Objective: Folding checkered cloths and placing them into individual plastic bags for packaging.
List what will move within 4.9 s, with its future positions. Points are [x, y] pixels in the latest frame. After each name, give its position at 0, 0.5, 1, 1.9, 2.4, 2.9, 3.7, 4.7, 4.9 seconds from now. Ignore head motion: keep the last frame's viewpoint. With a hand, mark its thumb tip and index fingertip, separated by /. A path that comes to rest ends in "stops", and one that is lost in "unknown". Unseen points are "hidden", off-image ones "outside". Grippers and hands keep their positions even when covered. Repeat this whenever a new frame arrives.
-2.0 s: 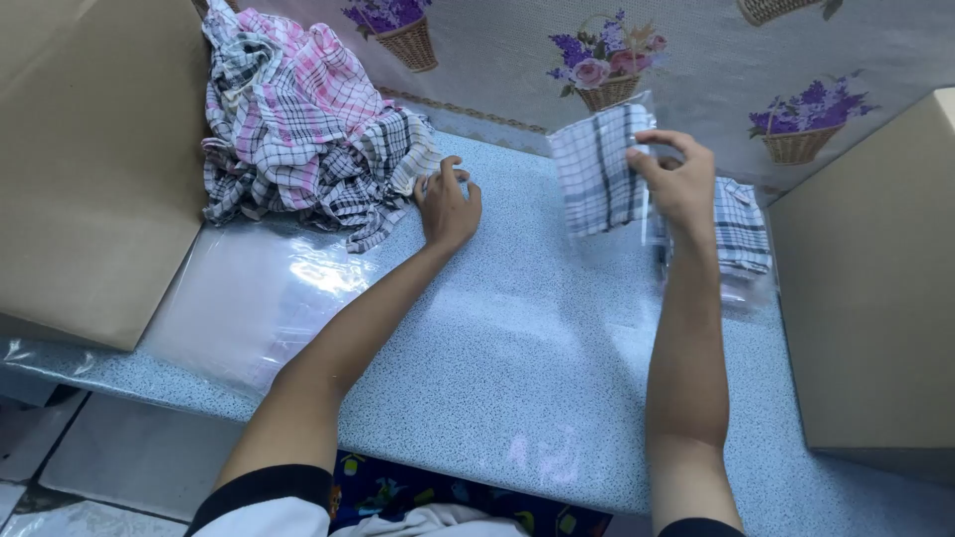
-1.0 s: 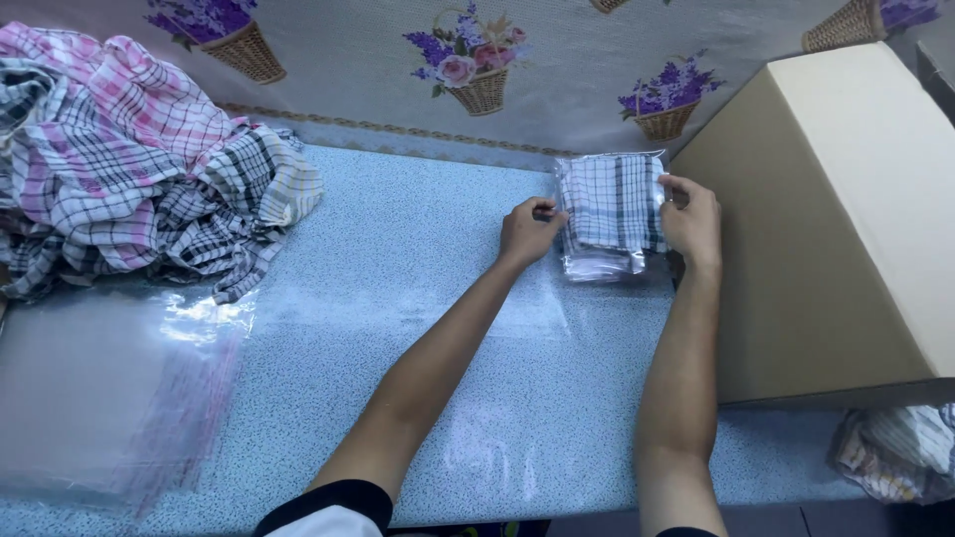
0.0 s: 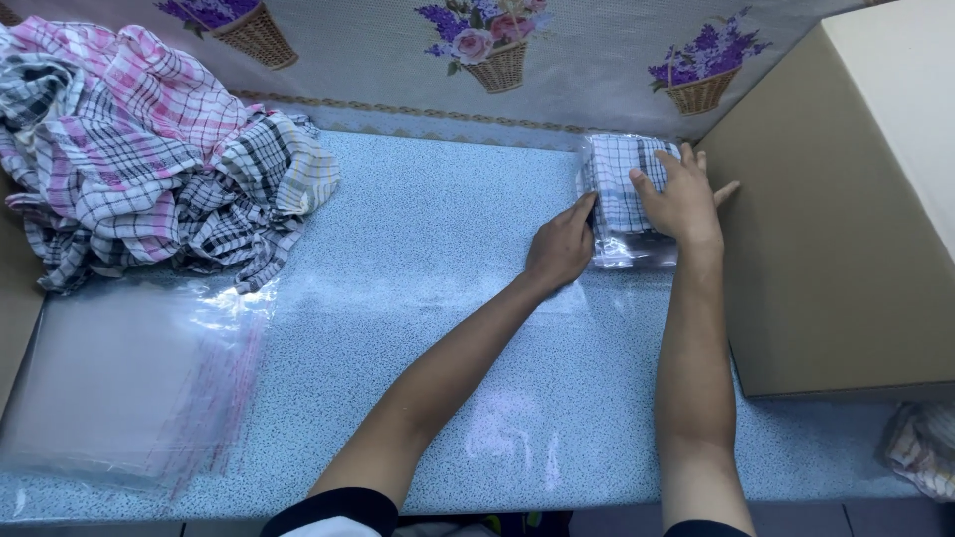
white cloth with dark checkered borders: [284, 167] [284, 167] [284, 167] [284, 167] [284, 167] [249, 123] [206, 72] [460, 276] [467, 229]
left hand: [582, 227]/[596, 194] [584, 231]/[589, 194] [595, 228]/[594, 200] [411, 152]/[411, 143] [317, 134]/[324, 114] [132, 126]/[154, 120] [110, 39]/[97, 19] [462, 179]/[476, 164] [410, 173]/[419, 151]
right hand: [636, 174]/[657, 153] [597, 179]/[610, 157] [596, 184]/[609, 161] [479, 215]/[485, 188] [478, 220]/[487, 192] [478, 222]/[486, 196] [483, 223]/[491, 196] [484, 207]/[486, 200] [567, 167]/[557, 151]

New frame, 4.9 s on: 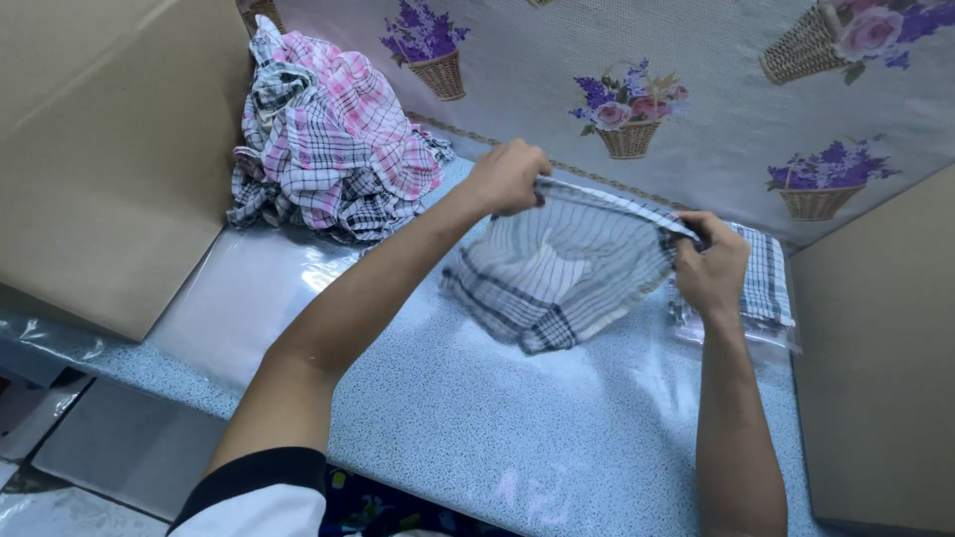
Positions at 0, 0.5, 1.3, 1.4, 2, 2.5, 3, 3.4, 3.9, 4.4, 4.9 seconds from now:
white cloth with dark checkered borders: [564, 265] [564, 210] [535, 263] [533, 260] [540, 265] [530, 264] [520, 267] [524, 266] [526, 270] [527, 252] [568, 240]
left hand: [535, 204]/[547, 187] [472, 205]/[480, 197] [528, 232]/[503, 197] [527, 229]/[504, 189] [494, 206]/[494, 192] [481, 190]/[481, 155] [507, 197]/[509, 167] [515, 219]/[503, 188] [477, 203]/[477, 196] [482, 170]/[481, 145] [522, 269]/[544, 241]
right hand: [677, 231]/[671, 215] [689, 260]/[675, 240] [547, 264]/[569, 237] [550, 261]/[573, 235] [438, 308]/[446, 283] [434, 319]/[427, 296] [535, 237]/[545, 210] [544, 257]/[565, 233] [611, 246]/[633, 211] [620, 231]/[626, 218] [634, 305]/[624, 289]

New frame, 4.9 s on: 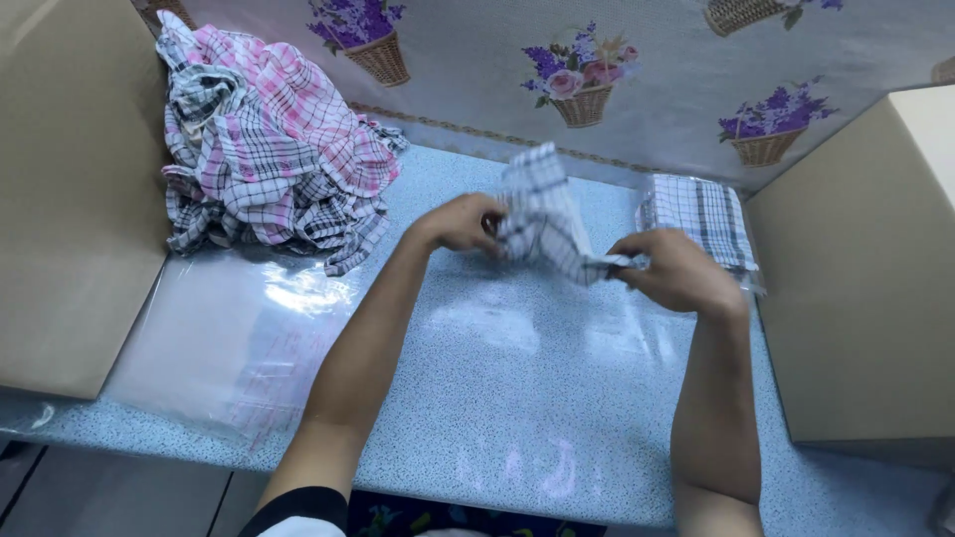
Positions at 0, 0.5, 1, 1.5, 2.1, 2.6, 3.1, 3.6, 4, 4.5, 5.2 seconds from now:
white cloth with dark checkered borders: [543, 221] [542, 198] [570, 156] [509, 254] [517, 262] [514, 259] [513, 256] [507, 279] [509, 239] [521, 223] [528, 218]
left hand: [499, 255]/[517, 224] [457, 150]/[466, 125] [450, 138]/[449, 125] [443, 218]/[449, 191] [515, 233]/[496, 200] [506, 206]/[494, 167] [518, 232]/[493, 194] [443, 199]/[433, 172] [420, 150]/[422, 149] [461, 261]/[468, 239] [478, 196]/[495, 183]
right hand: [618, 278]/[605, 263] [719, 173]/[703, 182] [702, 183]/[691, 165] [566, 282]/[573, 269] [530, 245]/[546, 215] [544, 218]/[562, 177] [529, 242]/[550, 215] [580, 236]/[585, 223] [610, 183]/[612, 178] [608, 225]/[595, 216] [612, 211]/[600, 219]

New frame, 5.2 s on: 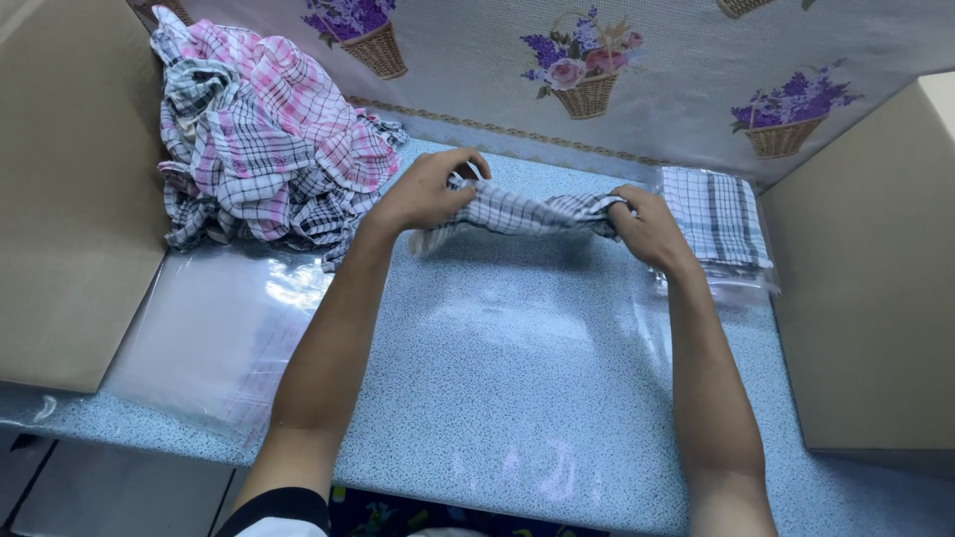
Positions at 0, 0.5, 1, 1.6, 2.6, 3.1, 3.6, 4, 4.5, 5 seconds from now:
white cloth with dark checkered borders: [525, 213] [518, 224] [527, 223] [481, 221] [493, 234] [506, 208] [524, 202] [524, 201] [505, 207] [509, 214]
left hand: [472, 191]/[490, 178] [445, 188]/[436, 183] [452, 222]/[449, 203] [432, 155]/[431, 144] [392, 146]/[411, 134] [391, 148]/[415, 136] [420, 148]/[430, 127] [424, 164]/[417, 122] [399, 161]/[405, 144] [398, 244]/[411, 217]
right hand: [617, 206]/[604, 214] [592, 199]/[597, 221] [635, 174]/[626, 169] [586, 234]/[587, 232] [588, 240]/[578, 211] [615, 229]/[610, 202] [640, 201]/[639, 187] [628, 212]/[631, 190] [623, 217]/[625, 187] [621, 257]/[610, 240]

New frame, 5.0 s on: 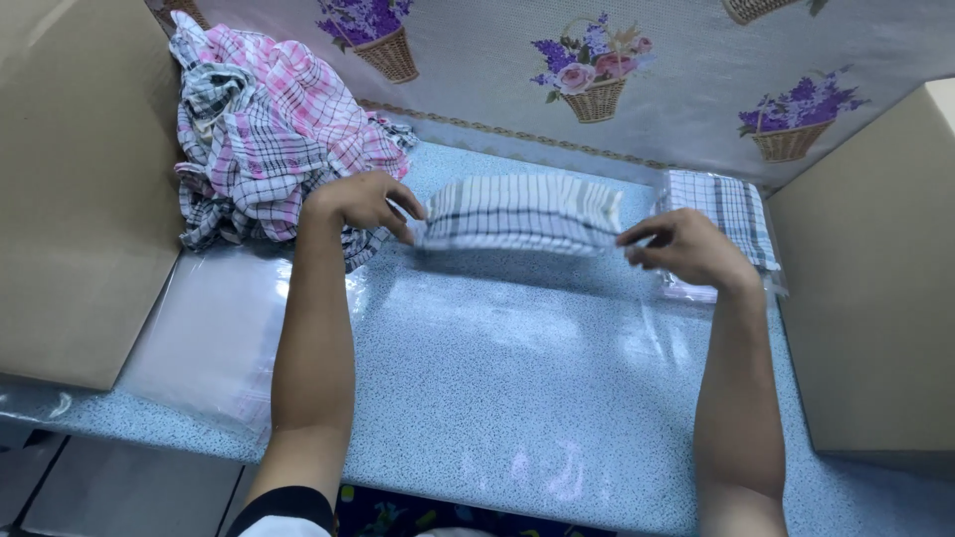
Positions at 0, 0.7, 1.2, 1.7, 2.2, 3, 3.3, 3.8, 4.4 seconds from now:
white cloth with dark checkered borders: [521, 215] [507, 230] [509, 230] [523, 231] [520, 233] [522, 261] [512, 275] [551, 181] [526, 256]
left hand: [411, 244]/[423, 218] [452, 207]/[449, 191] [455, 174]/[442, 128] [525, 231]/[493, 190] [513, 225]/[484, 177] [501, 227]/[503, 221] [445, 226]/[448, 221] [460, 173]/[463, 167] [470, 226]/[464, 196]
right hand: [631, 258]/[619, 242] [528, 248]/[541, 216] [533, 234]/[550, 203] [541, 233]/[560, 207] [555, 220]/[573, 190] [573, 223]/[568, 211] [594, 247]/[588, 239] [650, 204]/[648, 201] [527, 247]/[542, 218]

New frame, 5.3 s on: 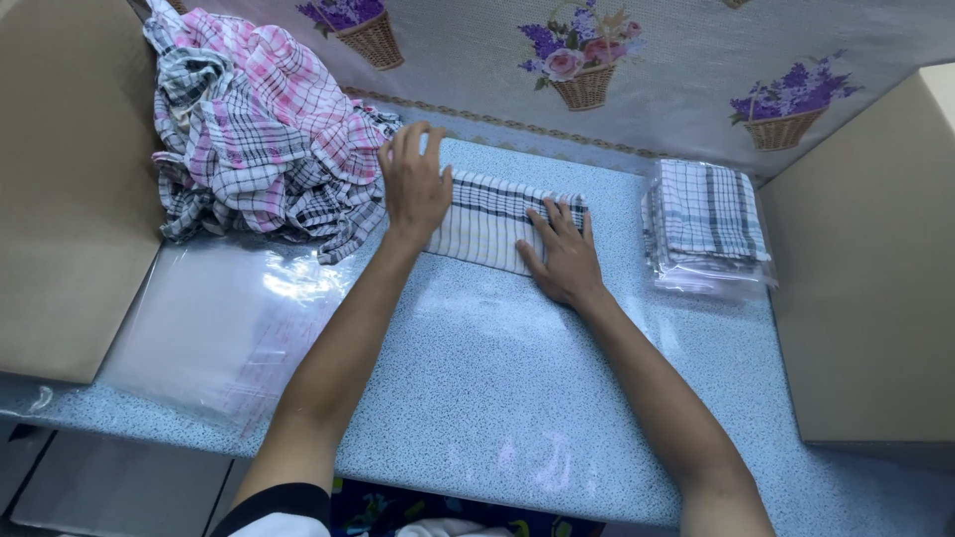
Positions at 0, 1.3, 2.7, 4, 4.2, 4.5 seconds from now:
white cloth with dark checkered borders: [494, 222] [484, 212] [464, 211] [489, 217] [493, 221] [512, 229]
left hand: [443, 164]/[445, 135] [575, 261]/[570, 254] [522, 250]/[521, 215] [483, 168]/[495, 148] [473, 195]/[498, 157] [490, 216]/[493, 198]
right hand: [517, 240]/[526, 212] [581, 199]/[580, 195] [535, 188]/[537, 171] [463, 197]/[491, 150] [504, 226]/[500, 155] [530, 230]/[529, 190]

